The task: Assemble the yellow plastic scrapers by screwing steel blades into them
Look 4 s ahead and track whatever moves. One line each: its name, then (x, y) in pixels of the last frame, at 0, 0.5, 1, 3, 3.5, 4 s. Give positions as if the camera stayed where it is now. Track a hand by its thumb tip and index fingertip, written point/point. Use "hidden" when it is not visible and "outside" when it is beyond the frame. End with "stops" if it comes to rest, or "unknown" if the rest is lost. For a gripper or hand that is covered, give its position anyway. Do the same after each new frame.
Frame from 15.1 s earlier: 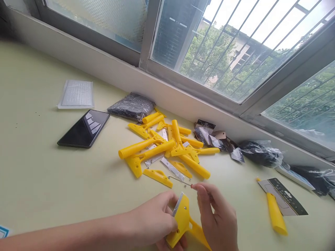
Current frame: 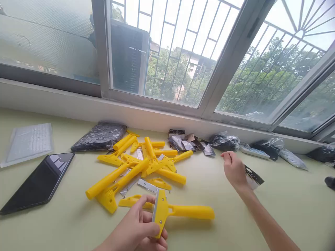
yellow scraper with fitted blade: (180, 211) hidden hidden (230, 170) (235, 180) (235, 180)
cardboard packaging sleeve: (199, 144) (198, 143) (210, 170) (225, 164) stops
right hand: (226, 155)/(222, 159) (199, 143)/(202, 142) (222, 174)/(220, 167) (224, 161)/(225, 161) (176, 166)/(179, 168) (167, 181)/(169, 186)

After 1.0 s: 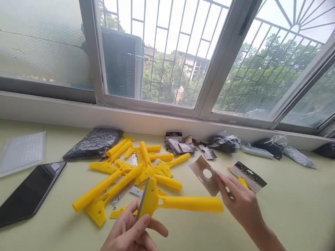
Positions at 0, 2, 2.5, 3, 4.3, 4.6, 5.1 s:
yellow scraper with fitted blade: hidden (230, 173) (235, 184) stops
small red-handled screwdriver: hidden hidden hidden (194, 185) (211, 244) (208, 235) outside
cardboard packaging sleeve: (206, 174) (224, 166) stops
yellow scraper handle body: (163, 181) (163, 181) (163, 181) (157, 184) (208, 208) (211, 207) (208, 247)
steel scraper blade: (137, 192) (137, 192) (137, 192) (137, 192) (145, 200) (153, 201) (148, 206)
right hand: (220, 179)/(216, 171) (222, 163)/(224, 163) (170, 171)/(175, 173) (161, 187)/(164, 192) (194, 191)/(184, 202) (199, 184)/(186, 196) (186, 229)/(173, 230)

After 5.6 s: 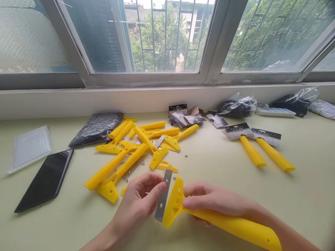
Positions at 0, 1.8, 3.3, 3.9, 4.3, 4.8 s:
small red-handled screwdriver: hidden hidden (215, 193) (216, 193) (214, 192) (206, 197)
yellow scraper handle body: (217, 219) (194, 239) (185, 242) (185, 247) (189, 247) (203, 234)
steel scraper blade: (163, 195) outside hidden outside outside (171, 242)
left hand: (170, 183)/(168, 188) (168, 235)/outside (176, 241)/outside outside/(161, 247) (172, 240)/(162, 245) (177, 240)/(189, 236)
right hand: (184, 204)/(181, 217) (195, 237)/(170, 227) (196, 239)/(188, 233) outside/(196, 238) outside/(196, 235) (188, 227)/outside

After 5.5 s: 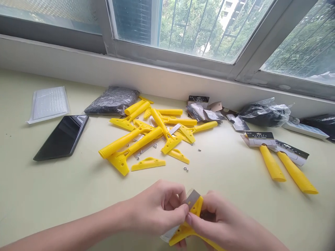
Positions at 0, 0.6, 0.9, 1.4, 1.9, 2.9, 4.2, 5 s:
small red-handled screwdriver: (210, 173) (203, 162) (219, 153) (224, 149) (209, 187) (214, 192) (224, 196) (224, 191)
yellow scraper handle body: (199, 234) (209, 228) (207, 224) (208, 223) (212, 229) (202, 216) (206, 202) (214, 205)
steel scraper blade: (182, 215) (178, 210) (178, 208) (177, 206) (175, 210) (177, 202) (179, 191) (179, 189)
yellow plastic clamp plate: (178, 156) (178, 156) (178, 153) (199, 152) (182, 214) (185, 204) (184, 200) (183, 197)
left hand: (201, 207)/(190, 218) (197, 203)/(181, 199) (194, 204)/(180, 199) (192, 195)/(180, 197) (195, 194)/(185, 201) (196, 195)/(182, 198) (193, 185)/(180, 196) (187, 181)/(179, 194)
right hand: (179, 225)/(192, 244) (185, 158)/(186, 156) (176, 153)/(181, 156) (204, 155)/(208, 158) (190, 198)/(189, 207) (188, 195)/(191, 184) (191, 215)/(186, 196) (182, 223)/(184, 200)

